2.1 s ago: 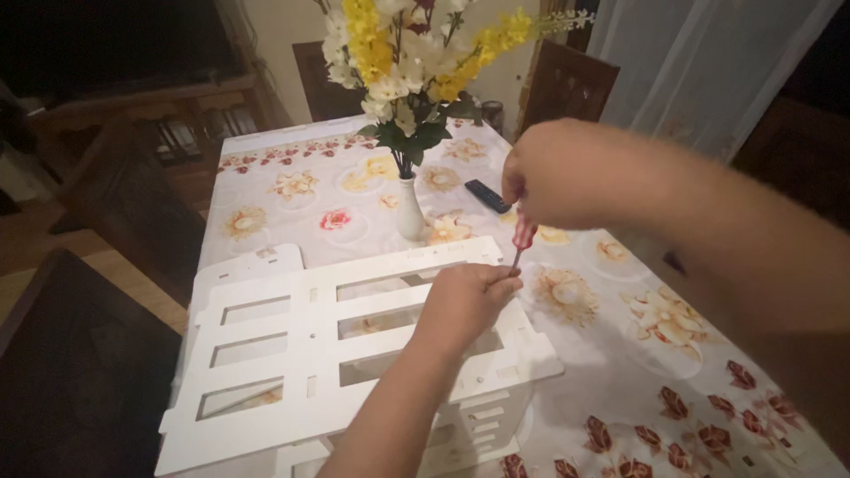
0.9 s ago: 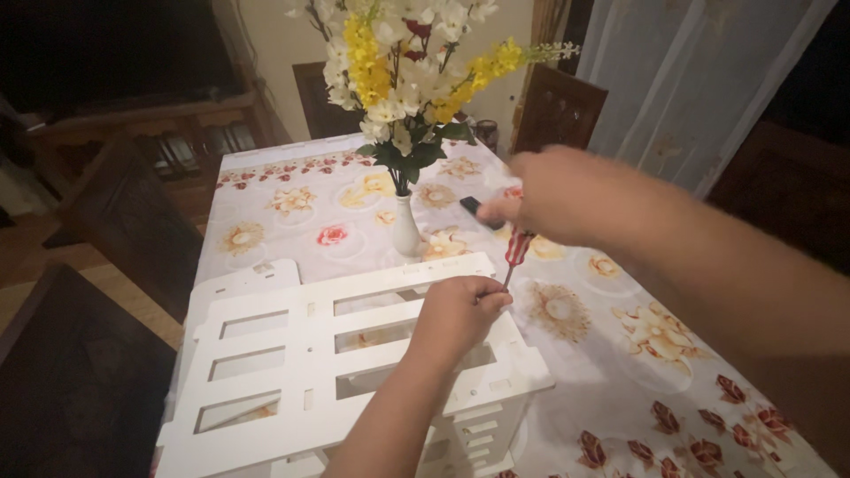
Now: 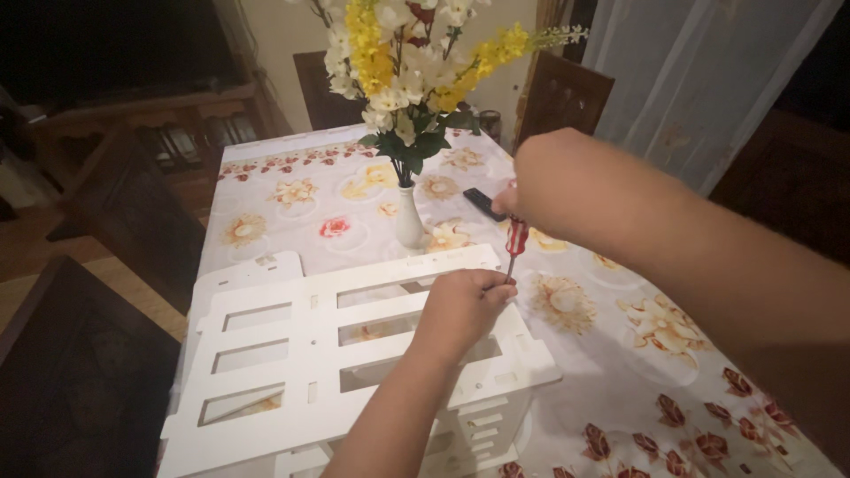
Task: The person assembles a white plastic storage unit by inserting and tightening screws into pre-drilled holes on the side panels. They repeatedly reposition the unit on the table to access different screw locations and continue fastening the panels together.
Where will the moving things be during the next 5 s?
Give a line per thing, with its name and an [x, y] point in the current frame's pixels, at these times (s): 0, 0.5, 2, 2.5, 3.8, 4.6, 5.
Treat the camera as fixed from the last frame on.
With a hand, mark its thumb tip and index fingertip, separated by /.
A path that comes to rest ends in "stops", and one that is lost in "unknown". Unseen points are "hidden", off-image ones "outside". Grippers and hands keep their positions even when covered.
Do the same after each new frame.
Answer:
right hand: [503, 213]/[549, 211] [539, 219]/[495, 214] [524, 227]/[507, 236] [519, 219]/[523, 222] [490, 213]/[532, 192] [494, 212]/[545, 216] [533, 223]/[498, 218]

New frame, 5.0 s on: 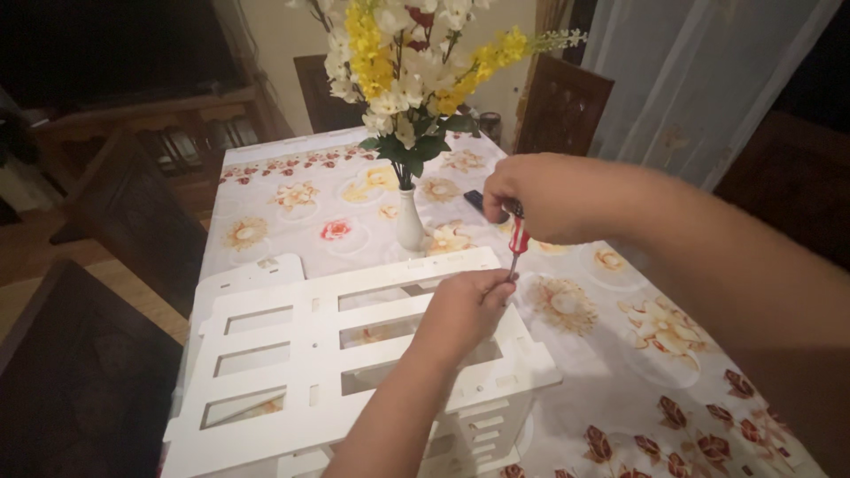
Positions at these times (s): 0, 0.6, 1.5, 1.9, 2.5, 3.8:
right hand: [533, 224]/[498, 219] [523, 216]/[503, 204] [519, 219]/[518, 218] [496, 204]/[541, 198] [496, 261]/[469, 219] [523, 220]/[496, 221]

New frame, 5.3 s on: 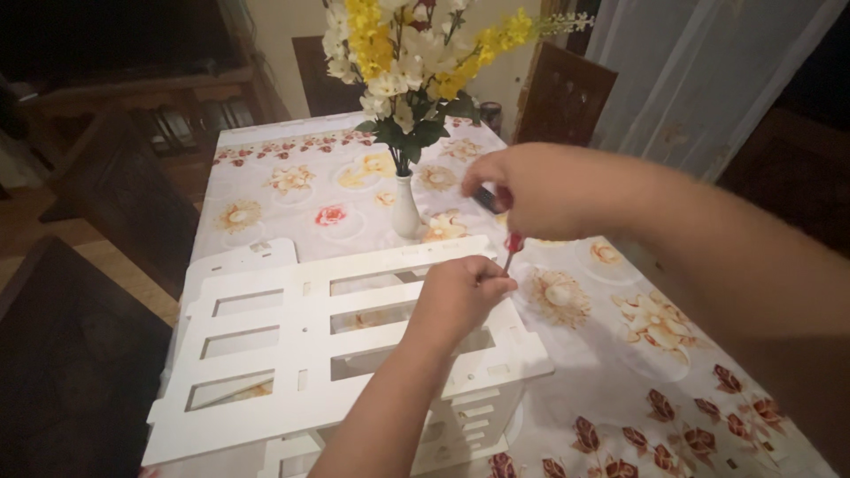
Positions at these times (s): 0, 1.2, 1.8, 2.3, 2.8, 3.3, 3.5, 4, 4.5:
screwdriver with stars-and-stripes handle: [514, 240] [507, 219] [510, 220] [489, 221] [512, 213] [568, 296] [585, 323] [577, 305] [559, 205]
left hand: [512, 286]/[505, 282] [507, 273]/[507, 269] [523, 281]/[500, 285] [510, 270]/[516, 258] [513, 271]/[515, 255] [488, 284]/[485, 273] [523, 348]/[484, 267] [530, 351]/[487, 265] [533, 349]/[490, 262]
right hand: [519, 230]/[481, 199] [499, 200]/[535, 206] [465, 182]/[506, 141] [487, 206]/[462, 177] [493, 182]/[495, 154] [527, 228]/[533, 223] [518, 304]/[520, 304] [520, 296]/[524, 296] [597, 77]/[582, 143]

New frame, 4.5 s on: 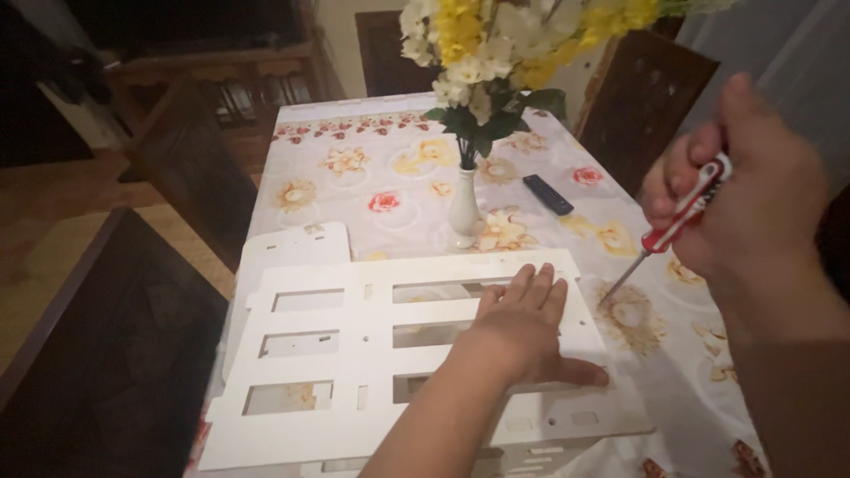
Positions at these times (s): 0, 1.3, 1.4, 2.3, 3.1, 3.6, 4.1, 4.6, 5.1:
screwdriver with stars-and-stripes handle: [668, 231] [620, 249] [610, 242] [598, 248] [614, 242] [598, 274] [633, 252] [624, 255] [639, 256]
left hand: [604, 388]/[557, 279] [603, 387]/[558, 278] [602, 386]/[556, 279] [597, 301]/[601, 291] [610, 301]/[613, 295] [617, 300]/[616, 292] [603, 304]/[617, 293] [609, 313]/[604, 296] [607, 317]/[603, 302]
right hand: [751, 75]/[713, 158] [659, 132]/[639, 172] [618, 149]/[621, 168] [620, 167]/[611, 185] [666, 155]/[645, 174] [647, 161]/[665, 214] [666, 217]/[640, 196] [622, 246]/[603, 246] [651, 236]/[645, 235]

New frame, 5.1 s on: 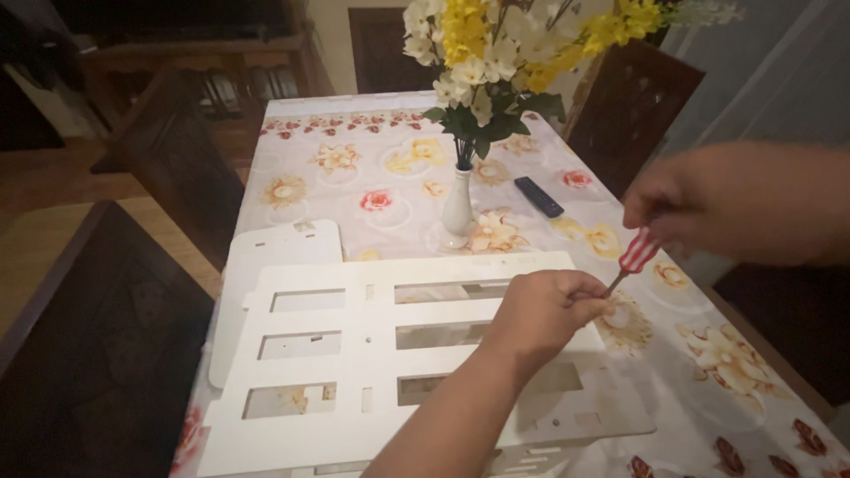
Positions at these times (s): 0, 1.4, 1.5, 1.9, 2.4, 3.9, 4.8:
screwdriver with stars-and-stripes handle: [639, 251] [625, 255] [616, 251] [624, 253] [631, 248] stops
right hand: [651, 232]/[645, 231] [605, 289]/[580, 203] [615, 233]/[651, 187] [621, 213]/[662, 217] [664, 234]/[612, 234] [627, 210]/[630, 197] [651, 214]/[655, 209]

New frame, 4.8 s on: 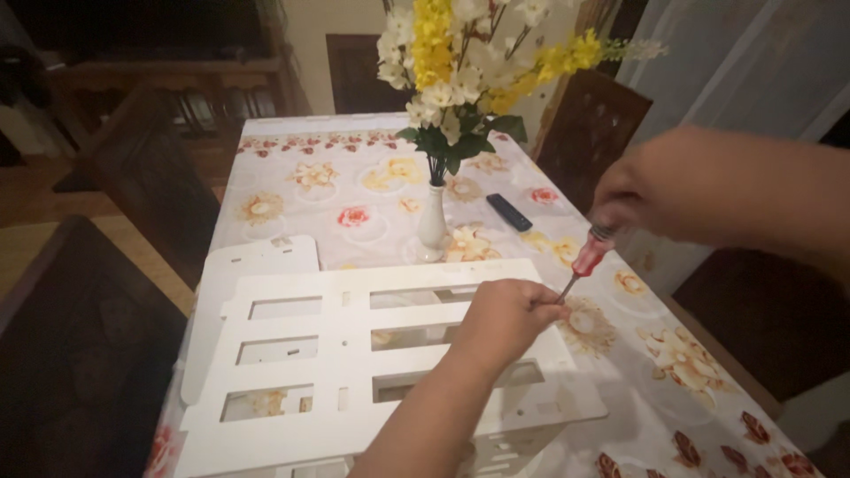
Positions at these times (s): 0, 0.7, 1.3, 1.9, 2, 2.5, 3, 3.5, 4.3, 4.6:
screwdriver with stars-and-stripes handle: [591, 254] [582, 249] [583, 243] [583, 242] [584, 245] [578, 244] [579, 246] [586, 249] [577, 248] [570, 237]
right hand: [601, 221]/[606, 217] [589, 212]/[624, 214] [620, 214]/[604, 192] [610, 227]/[601, 194] [615, 220]/[601, 194] [583, 226]/[617, 168] [560, 186]/[642, 223] [604, 212]/[619, 201] [568, 199]/[643, 210] [569, 220]/[582, 162]

